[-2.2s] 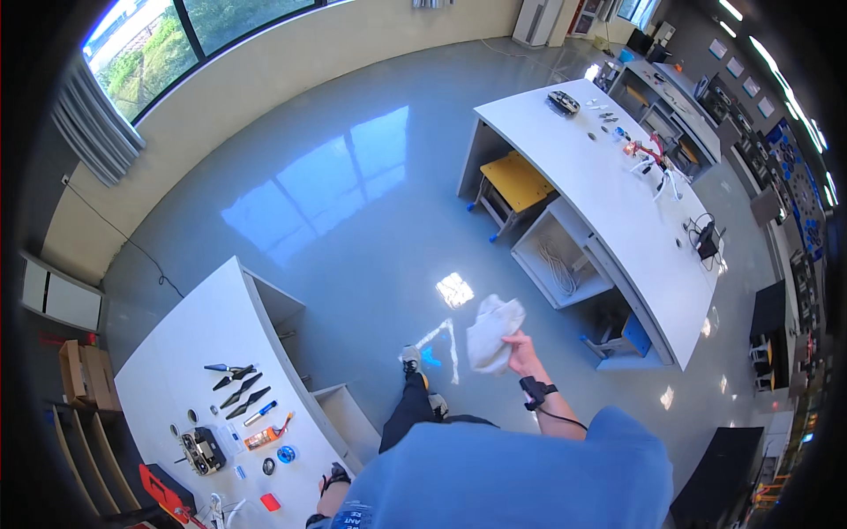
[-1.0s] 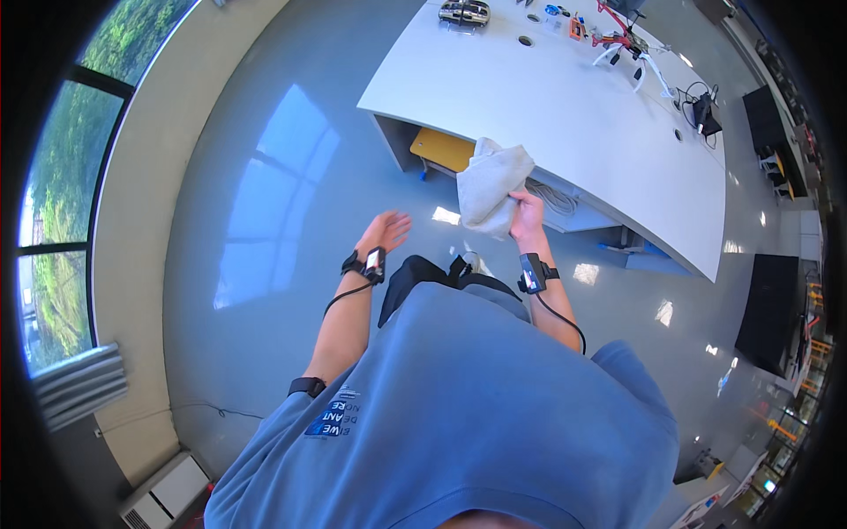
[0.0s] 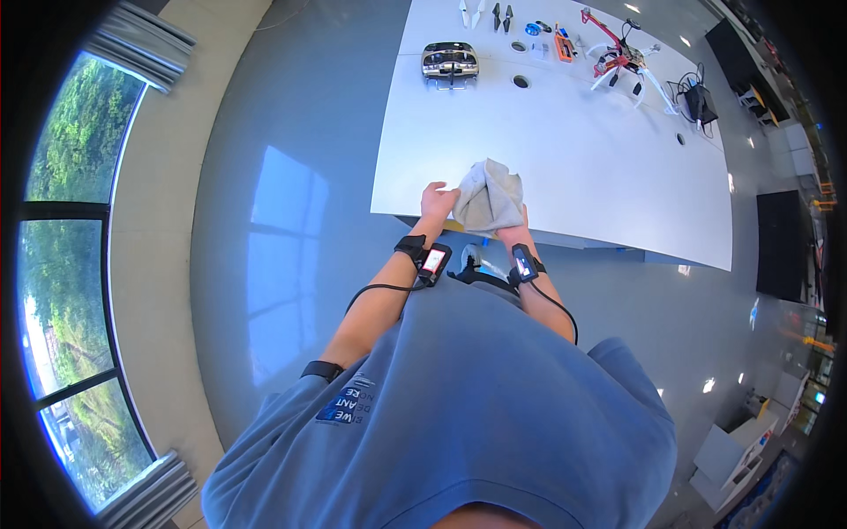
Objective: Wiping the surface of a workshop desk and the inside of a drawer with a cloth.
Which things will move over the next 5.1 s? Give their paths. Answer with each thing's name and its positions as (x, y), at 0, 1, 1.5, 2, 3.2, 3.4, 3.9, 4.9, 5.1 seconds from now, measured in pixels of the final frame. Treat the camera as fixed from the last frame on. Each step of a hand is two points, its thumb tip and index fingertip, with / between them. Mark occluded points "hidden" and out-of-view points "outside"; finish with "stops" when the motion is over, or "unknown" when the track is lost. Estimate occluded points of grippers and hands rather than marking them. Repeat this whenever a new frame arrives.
light gray cleaning cloth: (488, 196) (489, 171) (543, 189) (472, 188) (487, 189) (483, 190) (478, 190) (469, 200) (478, 198)
left hand: (457, 193)/(449, 188) (486, 164)/(492, 169) (447, 193)/(448, 194) (385, 190)/(371, 182) (386, 197)/(375, 197) (383, 196)/(372, 195) (458, 204)/(438, 188) (435, 204)/(434, 183) (440, 200)/(444, 177)
right hand: (495, 200)/(487, 190) (507, 160)/(499, 145) (562, 178)/(556, 167) (462, 191)/(465, 166) (471, 221)/(468, 210) (507, 208)/(509, 193) (506, 199)/(509, 172) (490, 204)/(497, 205) (502, 201)/(516, 190)

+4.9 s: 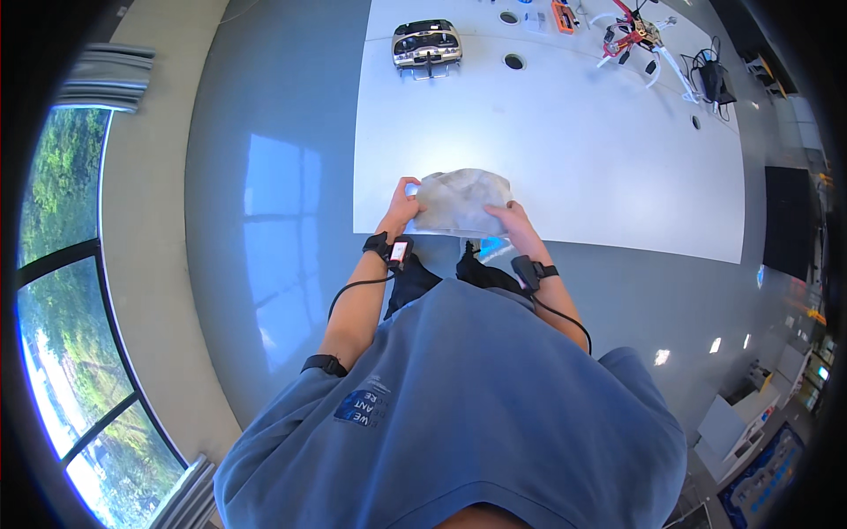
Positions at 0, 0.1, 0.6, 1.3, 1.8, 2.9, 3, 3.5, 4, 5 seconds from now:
light gray cleaning cloth: (462, 202) (471, 204) (491, 218) (457, 197) (539, 186) (550, 200) (569, 194) (391, 175) (501, 216) (474, 117)
left hand: (425, 210)/(422, 186) (429, 209)/(431, 182) (453, 218)/(456, 200) (369, 182)/(351, 175) (368, 189)/(355, 189) (341, 234)/(352, 239) (350, 232)/(363, 237) (359, 245)/(377, 243) (361, 207)/(340, 197) (380, 202)/(361, 181)
right hand: (485, 207)/(494, 204) (497, 209)/(514, 190) (531, 227)/(538, 209) (440, 194)/(467, 171) (526, 161)/(559, 155) (541, 187)/(560, 170) (554, 171)/(573, 157) (370, 189)/(363, 163) (479, 214)/(496, 187) (449, 116)/(455, 87)

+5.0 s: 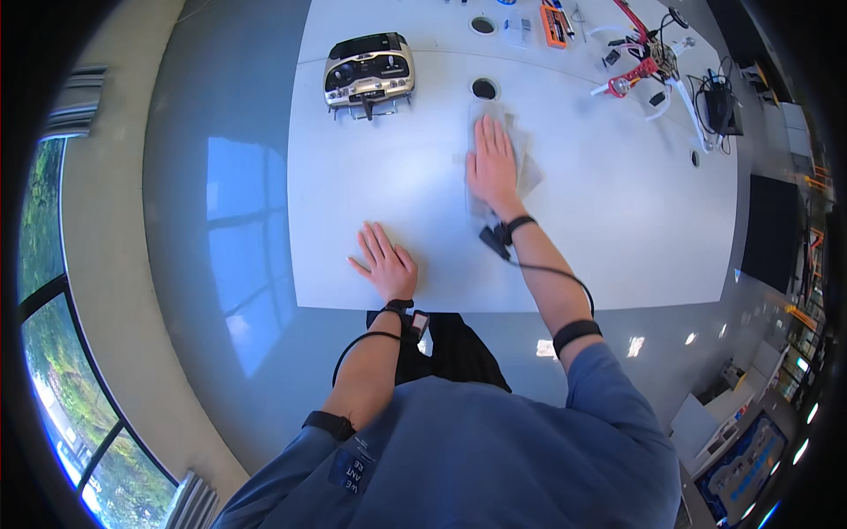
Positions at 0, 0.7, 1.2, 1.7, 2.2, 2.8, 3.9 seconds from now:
light gray cleaning cloth: (499, 161) (463, 149) (459, 212) (531, 173) (540, 126) (560, 236) (600, 268)
right hand: (472, 158)/(481, 126) (439, 150)/(443, 118) (437, 219)/(442, 184) (513, 171)/(523, 141) (519, 118)/(532, 92) (539, 242)/(546, 209) (582, 269)/(598, 243)

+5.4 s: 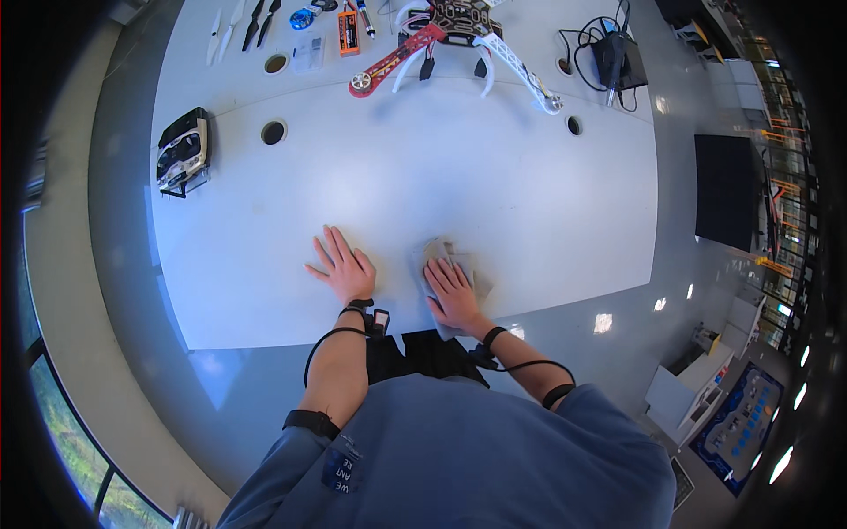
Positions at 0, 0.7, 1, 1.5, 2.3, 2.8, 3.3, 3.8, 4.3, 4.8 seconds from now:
light gray cleaning cloth: (449, 282) (481, 243) (498, 277) (556, 201) (513, 118) (487, 207) (521, 107) (523, 267) (572, 270) (621, 259)
left hand: (354, 252)/(331, 228) (350, 247)/(326, 225) (364, 243)/(341, 221) (440, 241)/(425, 217) (438, 251)/(423, 226) (439, 251)/(423, 226) unknown
right hand: (435, 291)/(433, 259) (464, 237)/(489, 213) (480, 272)/(502, 248) (539, 191)/(559, 171) (493, 116)/(502, 90) (474, 217)/(464, 186) (505, 103)/(520, 79) (500, 270)/(507, 241) (553, 273)/(566, 248) (617, 249)/(633, 239)

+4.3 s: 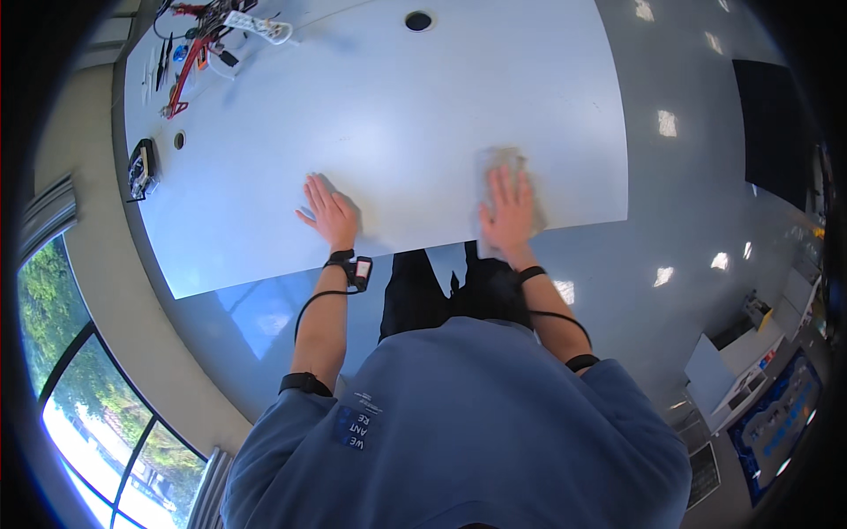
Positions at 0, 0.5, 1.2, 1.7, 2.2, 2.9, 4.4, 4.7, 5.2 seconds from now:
light gray cleaning cloth: (508, 201) (603, 187) (490, 168) (565, 83) (447, 87) (484, 37) (413, 34) (472, 67) (367, 74)
left hand: (335, 194)/(314, 175) (385, 177)/(363, 155) (379, 149)/(358, 131) (400, 145)/(368, 134) unknown
right hand: (483, 206)/(493, 172) (595, 173)/(619, 159) (467, 174)/(473, 139) (546, 75)/(569, 54) (432, 103)/(420, 69) (458, 40)/(458, 9) (395, 24)/outside (461, 65)/(469, 33) (351, 84)/(333, 60)

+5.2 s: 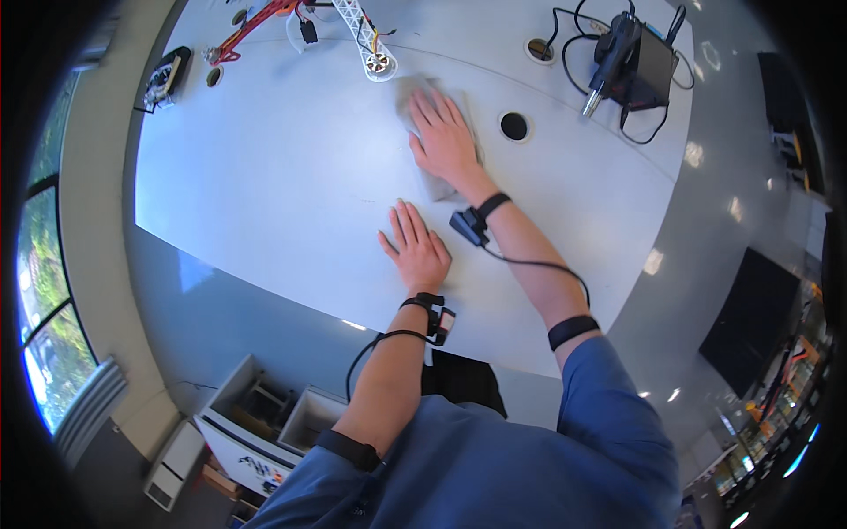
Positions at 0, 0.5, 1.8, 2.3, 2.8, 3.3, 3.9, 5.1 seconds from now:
light gray cleaning cloth: (437, 136) (494, 207) (429, 299) (541, 315) (535, 319) (562, 264) (542, 307) (596, 170)
left hand: (430, 235)/(408, 206) (433, 229)/(410, 202) (301, 254)/(276, 247) (297, 249)/(273, 242) (422, 268)/(398, 239) (433, 306)/(410, 280) (494, 250)/(475, 221) (535, 248)/(515, 228)
right hand: (415, 136)/(415, 100) (477, 212)/(481, 173) (410, 319)/(401, 286) (516, 337)/(537, 310) (530, 308)/(561, 310) (568, 251)/(589, 254) (541, 299)/(565, 295) (582, 167)/(597, 143)

